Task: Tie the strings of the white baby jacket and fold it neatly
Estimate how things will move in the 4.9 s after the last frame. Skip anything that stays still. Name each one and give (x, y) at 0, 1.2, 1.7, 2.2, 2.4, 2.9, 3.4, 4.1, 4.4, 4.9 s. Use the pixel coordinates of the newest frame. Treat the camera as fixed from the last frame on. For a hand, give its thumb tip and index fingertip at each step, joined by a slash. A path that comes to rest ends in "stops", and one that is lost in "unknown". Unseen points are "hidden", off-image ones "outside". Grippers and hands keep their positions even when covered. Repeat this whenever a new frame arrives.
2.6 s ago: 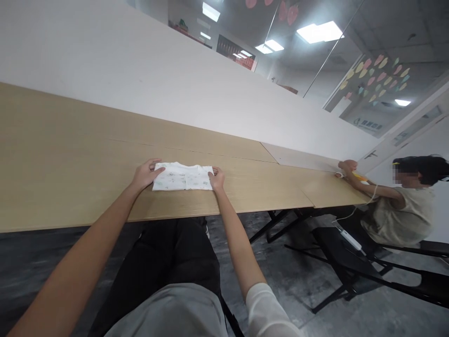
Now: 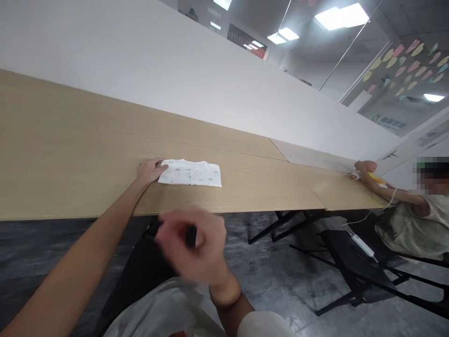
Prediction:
white patterned baby jacket: (190, 174) (190, 174) (185, 175) (189, 175) (190, 173) (191, 135) (182, 190) (189, 183) stops
left hand: (167, 167)/(165, 162) (154, 158)/(159, 165) (169, 163)/(169, 161) (168, 167)/(166, 165) (166, 160)/(164, 159) (153, 86)/(141, 77) (160, 162)/(151, 152) (173, 158)/(175, 152) (189, 165)/(192, 159) (189, 167)/(194, 162)

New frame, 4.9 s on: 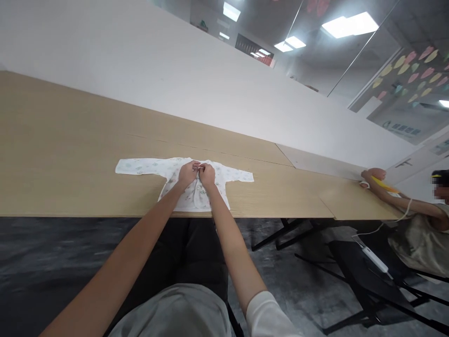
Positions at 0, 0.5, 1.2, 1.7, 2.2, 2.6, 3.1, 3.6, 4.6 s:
left hand: (196, 170)/(201, 165) (196, 169)/(200, 164) (196, 168)/(198, 163) (197, 168)/(199, 164) (198, 168)/(199, 164) (194, 169)/(195, 166) (196, 168)/(197, 169) (194, 173)/(195, 174) (196, 174)/(199, 173)
right hand: (203, 169)/(198, 167) (202, 170)/(197, 167) (203, 169)/(199, 167) (203, 170)/(200, 166) (203, 170)/(199, 164) (202, 170)/(199, 165) (201, 170)/(198, 166) (202, 169)/(201, 165) (199, 178)/(198, 179)

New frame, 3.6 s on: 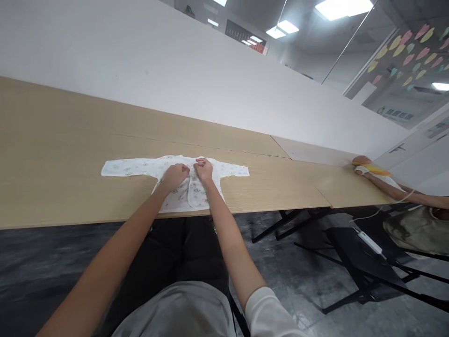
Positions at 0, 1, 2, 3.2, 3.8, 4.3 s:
left hand: (188, 170)/(189, 172) (190, 171)/(193, 170) (190, 173)/(192, 174) (189, 175)/(190, 175) (189, 187)/(189, 190) (191, 187)/(189, 193)
right hand: (196, 166)/(194, 162) (193, 175)/(192, 176) (195, 173)/(192, 175) (199, 175)/(197, 171) (197, 189)/(194, 185) (196, 185)/(192, 182)

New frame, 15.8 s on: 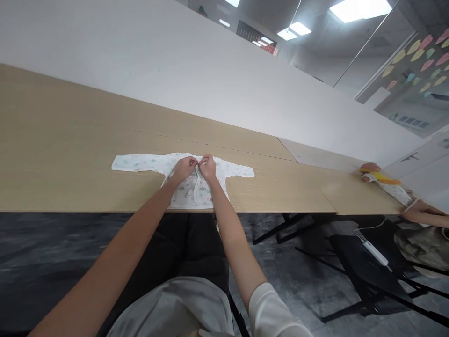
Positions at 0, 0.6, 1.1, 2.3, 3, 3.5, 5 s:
left hand: (194, 163)/(197, 163) (194, 163)/(196, 163) (192, 164)/(195, 164) (197, 172)/(199, 172) (197, 169)/(197, 170) (197, 171)/(197, 172) (194, 173)/(196, 171)
right hand: (202, 165)/(201, 157) (203, 164)/(202, 158) (203, 165)/(197, 164) (203, 172)/(199, 169) (200, 171)/(199, 167) (201, 172)/(199, 167) (199, 173)/(196, 174)

